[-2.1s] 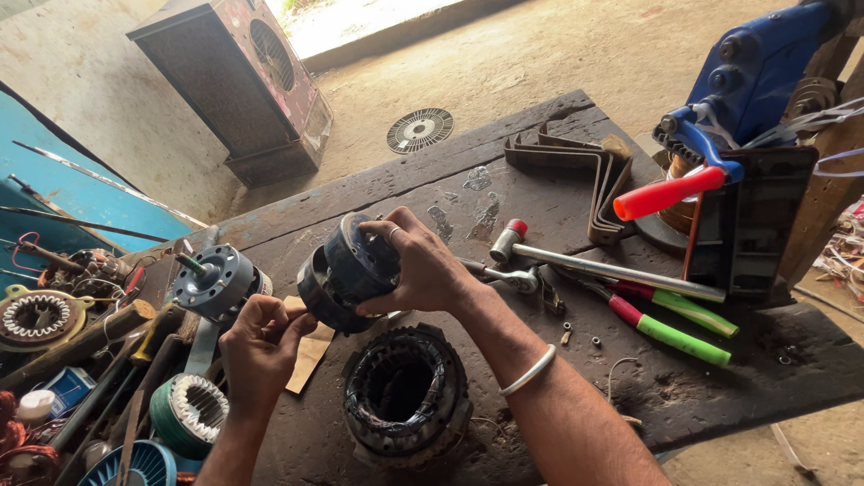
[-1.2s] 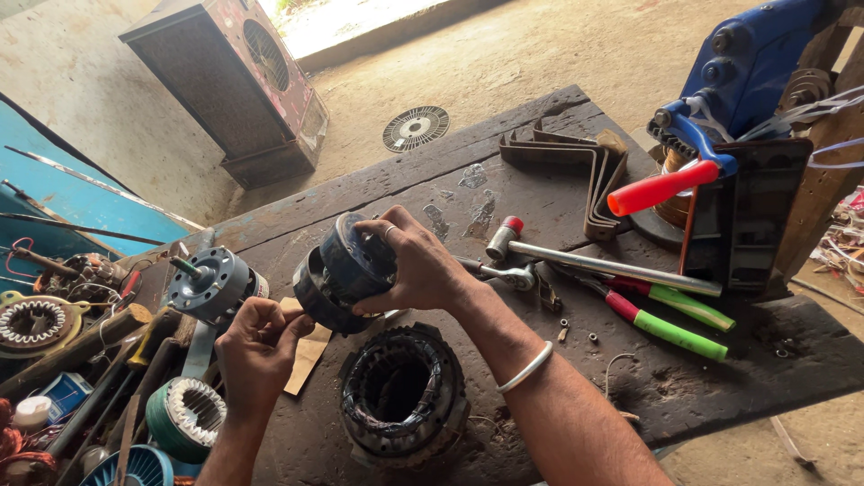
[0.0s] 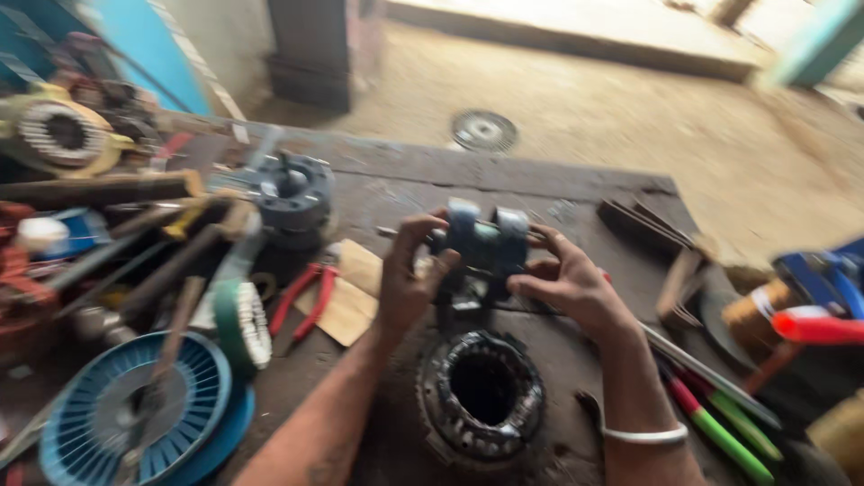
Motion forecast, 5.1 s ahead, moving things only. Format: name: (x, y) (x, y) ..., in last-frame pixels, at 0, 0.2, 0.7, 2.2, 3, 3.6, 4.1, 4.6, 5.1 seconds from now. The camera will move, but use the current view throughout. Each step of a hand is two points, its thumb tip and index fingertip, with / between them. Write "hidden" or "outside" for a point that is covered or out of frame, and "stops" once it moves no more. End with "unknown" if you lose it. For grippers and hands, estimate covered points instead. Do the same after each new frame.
curved dark metal strip: (589, 405) (589, 405) (589, 405) hidden (577, 188) (541, 246) stops
right hand: (514, 288)/(520, 230) (564, 273)/(565, 237) (634, 378)/(639, 371) (605, 289)/(612, 281) (561, 228)/(559, 224) (557, 232)/(549, 225) (628, 371)/(623, 361) (595, 327)/(588, 321) (550, 244)/(545, 238)

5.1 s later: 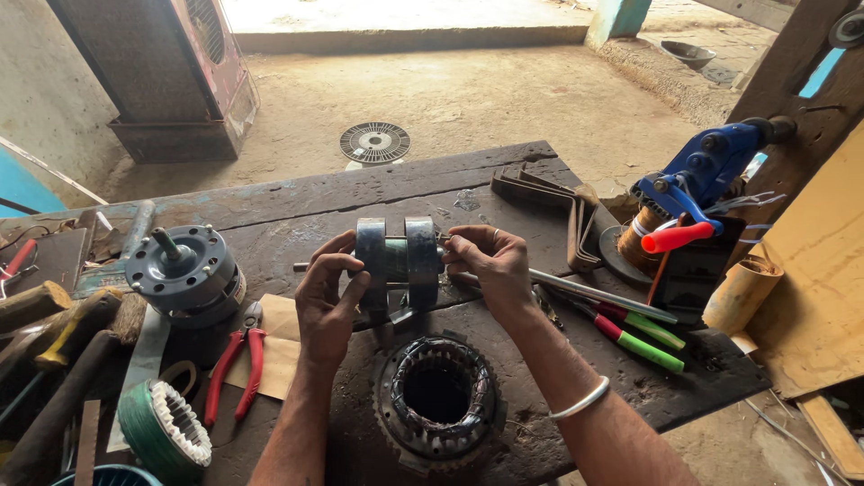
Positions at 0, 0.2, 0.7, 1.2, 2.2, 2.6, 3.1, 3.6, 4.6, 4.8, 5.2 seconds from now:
right hand: (456, 240)/(451, 236) (455, 242)/(451, 238) (456, 239)/(450, 245) (452, 233)/(448, 256) (449, 237)/(446, 233) (526, 277)/(519, 270) (543, 314)/(554, 294) (501, 276)/(502, 257) (447, 269)/(453, 250) (443, 264)/(450, 249) (450, 251)/(452, 243)

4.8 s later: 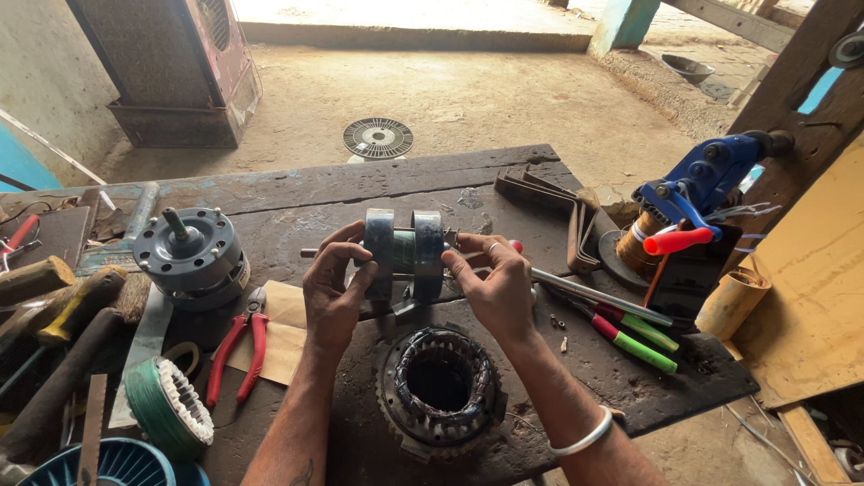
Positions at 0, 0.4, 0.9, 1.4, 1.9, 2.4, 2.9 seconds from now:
small metal nut: (549, 372) (549, 372) (549, 372) (549, 372) (549, 372) (499, 305) (450, 240)
right hand: (449, 255)/(455, 240) (456, 242)/(458, 235) (461, 233)/(458, 230) (452, 236)/(449, 227) (533, 309)/(528, 297) (542, 341)/(534, 334) (461, 235)/(457, 229)

